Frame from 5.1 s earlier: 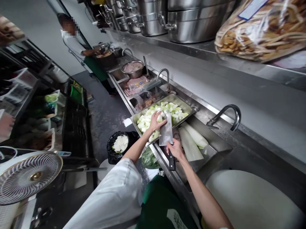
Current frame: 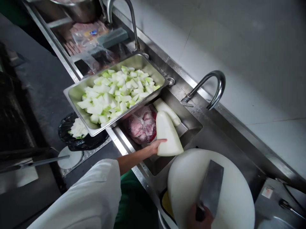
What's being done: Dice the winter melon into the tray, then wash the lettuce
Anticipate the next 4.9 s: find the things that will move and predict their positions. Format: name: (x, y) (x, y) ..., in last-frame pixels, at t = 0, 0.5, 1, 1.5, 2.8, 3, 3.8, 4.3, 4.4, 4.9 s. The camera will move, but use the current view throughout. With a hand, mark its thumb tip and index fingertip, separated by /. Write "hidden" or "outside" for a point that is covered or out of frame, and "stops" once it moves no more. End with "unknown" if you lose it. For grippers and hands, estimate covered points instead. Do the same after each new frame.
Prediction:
steel cleaver with black handle: (210, 189) (216, 196) outside outside (234, 203) (236, 203) (235, 184) (227, 197) (232, 198) (223, 220)
large peeled winter melon slab: (167, 134) (176, 146) (207, 201) (213, 221) (214, 218) stops
left hand: (168, 140)/(168, 141) (157, 161)/(159, 151) (196, 182)/(205, 188) (205, 193)/(212, 186) (225, 182)/(222, 180) (224, 182)/(222, 180) (227, 183)/(224, 180) (226, 182)/(223, 179) (226, 182)/(223, 179) (224, 180)/(221, 178)
right hand: (195, 203)/(203, 205) (207, 220)/(213, 213) outside outside outside outside (237, 205)/(233, 202) (230, 220)/(226, 216) (234, 225)/(230, 222) outside

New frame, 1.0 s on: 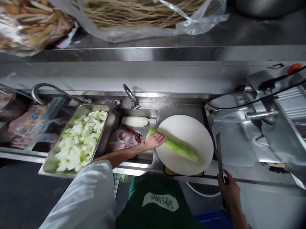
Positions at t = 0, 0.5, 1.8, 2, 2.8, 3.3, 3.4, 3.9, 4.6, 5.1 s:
steel cleaver with black handle: (220, 158) (201, 145) (187, 133) (187, 132) (181, 124) (184, 134) (185, 132) (194, 146) (184, 134) (174, 124)
large peeled winter melon slab: (174, 145) (185, 151) stops
left hand: (160, 141)/(167, 140) (170, 142)/(172, 136) (178, 128)/(178, 129) (178, 128)/(178, 129) (179, 127)/(179, 128) (178, 127)/(178, 128) (178, 127)/(178, 127) (177, 128)/(177, 128) stops
right hand: (218, 174)/(221, 170) (209, 162)/(207, 157) (197, 146)/(196, 145) (196, 143)/(196, 143) (187, 133)/(187, 133) (192, 143)/(192, 143) (193, 143)/(193, 144) (205, 162)/(205, 163) (194, 148)/(195, 149) (181, 135)/(181, 134)

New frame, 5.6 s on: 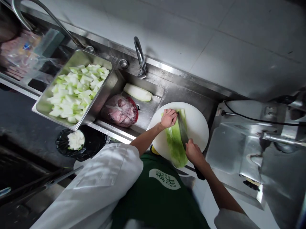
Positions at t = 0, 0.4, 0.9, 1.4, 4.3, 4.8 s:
steel cleaver with black handle: (183, 132) (181, 122) (187, 148) (187, 152) hidden hidden
right hand: (186, 142)/(186, 142) (183, 137)/(183, 136) (192, 167)/(191, 168) (191, 171)/(191, 171) unknown

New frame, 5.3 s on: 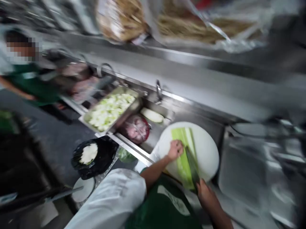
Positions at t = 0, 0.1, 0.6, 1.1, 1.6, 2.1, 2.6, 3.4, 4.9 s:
steel cleaver with black handle: (192, 165) (196, 178) (195, 176) (194, 161) (184, 142) (184, 141) (184, 139) (186, 148) (207, 199)
right hand: (198, 185)/(196, 186) (206, 204)/(201, 205) (200, 198)/(198, 199) (198, 183)/(198, 186) (189, 159)/(188, 158) (189, 159)/(189, 157) (188, 155)/(188, 155) (191, 161)/(191, 164) (207, 227)/outside

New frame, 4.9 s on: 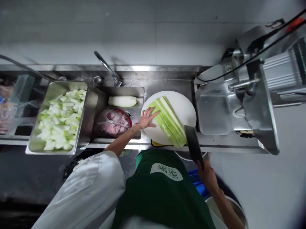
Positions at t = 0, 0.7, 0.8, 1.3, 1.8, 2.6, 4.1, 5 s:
steel cleaver with black handle: (193, 144) (209, 148) (208, 146) (213, 152) (195, 127) (189, 117) (179, 110) (177, 111)
large peeled winter melon slab: (168, 122) (168, 121) (168, 121) (174, 111) (162, 124) (161, 121) stops
left hand: (157, 123)/(159, 111) (163, 127)/(175, 118) (163, 126)/(175, 118) (169, 122)/(175, 104) (163, 135)/(162, 117) (164, 131)/(161, 114) stops
right hand: (197, 161)/(197, 162) (203, 161)/(201, 161) (203, 158)/(201, 158) (207, 164)/(205, 164) (198, 141)/(197, 142) (193, 132)/(192, 130) (185, 126)/(184, 124) (181, 129)/(184, 130)

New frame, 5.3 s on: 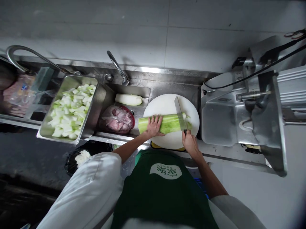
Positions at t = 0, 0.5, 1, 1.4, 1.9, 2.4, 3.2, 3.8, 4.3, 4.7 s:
steel cleaver with black handle: (180, 114) (177, 119) (176, 115) (173, 119) (171, 116) (171, 120) (168, 119) (163, 119) stops
left hand: (165, 135)/(162, 116) (165, 135)/(162, 116) (160, 136)/(157, 116) (160, 136)/(158, 116) (156, 137)/(154, 117) (156, 136)/(155, 117) (151, 138)/(150, 118) (151, 138)/(150, 117) (151, 139)/(150, 118) (143, 123)/(140, 117)
right hand: (183, 133)/(185, 134) (180, 137)/(183, 139) (179, 134)/(182, 135) (176, 138)/(179, 139) (175, 134)/(177, 135) (174, 139)/(177, 141) (172, 139)/(175, 141) (168, 136)/(171, 137) stops

